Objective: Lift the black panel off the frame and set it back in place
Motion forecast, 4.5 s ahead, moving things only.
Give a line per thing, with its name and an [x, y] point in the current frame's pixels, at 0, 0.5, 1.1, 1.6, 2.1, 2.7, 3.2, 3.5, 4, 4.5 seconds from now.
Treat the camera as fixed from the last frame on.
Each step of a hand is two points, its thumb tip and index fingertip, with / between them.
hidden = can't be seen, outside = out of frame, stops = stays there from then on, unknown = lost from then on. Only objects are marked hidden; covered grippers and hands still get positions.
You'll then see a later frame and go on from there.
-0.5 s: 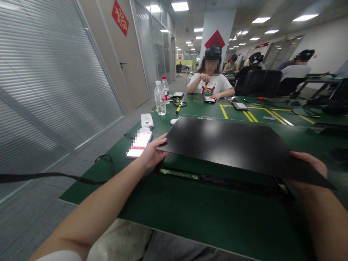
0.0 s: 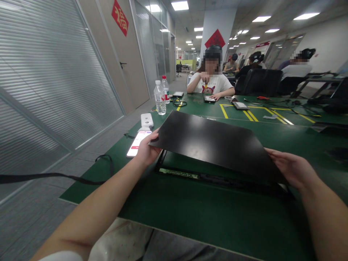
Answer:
black flat panel: [213, 142] [205, 142] [210, 144] [213, 144] [214, 145] stops
left hand: [160, 135]/[164, 125] [157, 134]/[162, 121] [166, 139]/[171, 128] [167, 141]/[171, 129] [170, 142]/[174, 130] [170, 143]/[174, 130] [170, 143]/[174, 131] [170, 144]/[174, 133] [169, 141]/[172, 135] [171, 141]/[174, 135]
right hand: [270, 157]/[263, 148] [264, 154]/[263, 146] [269, 151]/[270, 147] [272, 150]/[272, 148] [273, 150]/[274, 148] [271, 151]/[271, 149] [268, 151]/[268, 151] [266, 152]/[268, 151] stops

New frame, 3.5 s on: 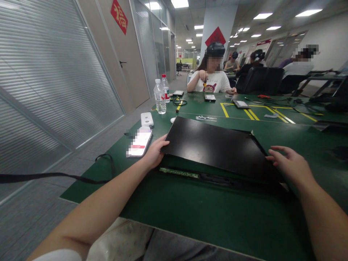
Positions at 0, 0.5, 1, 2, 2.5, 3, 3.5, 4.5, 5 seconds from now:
right hand: [267, 151]/[269, 150] [266, 152]/[268, 151] [266, 151]/[267, 152] [265, 153]/[265, 154] [265, 153]/[264, 154] stops

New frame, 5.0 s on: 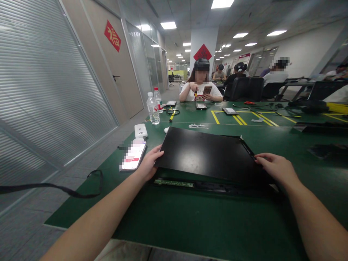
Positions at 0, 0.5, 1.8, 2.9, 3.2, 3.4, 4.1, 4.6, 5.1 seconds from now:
left hand: [166, 152]/[167, 144] [166, 153]/[167, 144] [164, 151]/[164, 147] [169, 160]/[166, 157] [169, 161]/[166, 157] stops

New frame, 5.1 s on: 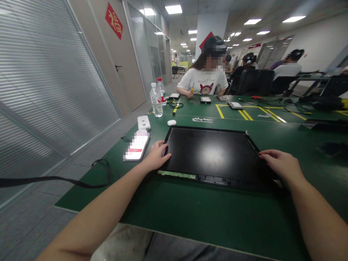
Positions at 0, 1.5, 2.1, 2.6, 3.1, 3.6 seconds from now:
left hand: [170, 155]/[169, 147] [163, 151]/[165, 148] [164, 144]/[165, 137] [170, 144]/[158, 136] [168, 143]/[168, 138] [171, 149]/[169, 140]

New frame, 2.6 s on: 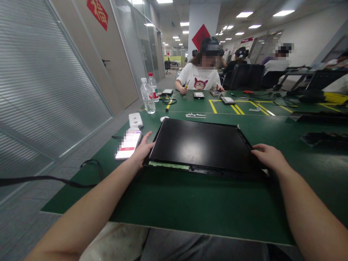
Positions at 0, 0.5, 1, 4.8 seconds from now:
left hand: [162, 141]/[151, 134] [161, 140]/[160, 134] [164, 146]/[162, 137] [164, 145]/[163, 138]

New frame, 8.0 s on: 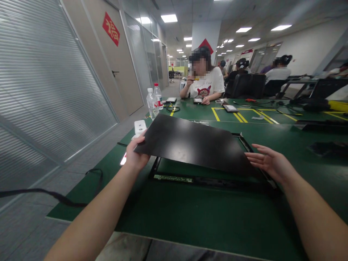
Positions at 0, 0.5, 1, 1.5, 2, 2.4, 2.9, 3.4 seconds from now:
black flat panel: [195, 144] [200, 146] [203, 147] [205, 149] stops
left hand: [145, 137]/[151, 127] [154, 144]/[157, 133] [159, 146]/[162, 136] [163, 148]/[166, 136] [163, 148]/[167, 137] [164, 148]/[167, 138] stops
right hand: [255, 150]/[252, 146] [257, 148]/[255, 146] [259, 148]/[258, 147] [259, 150]/[257, 149] [257, 153]/[257, 151] [256, 156]/[256, 153] [256, 156]/[255, 156] [257, 156]/[255, 156]

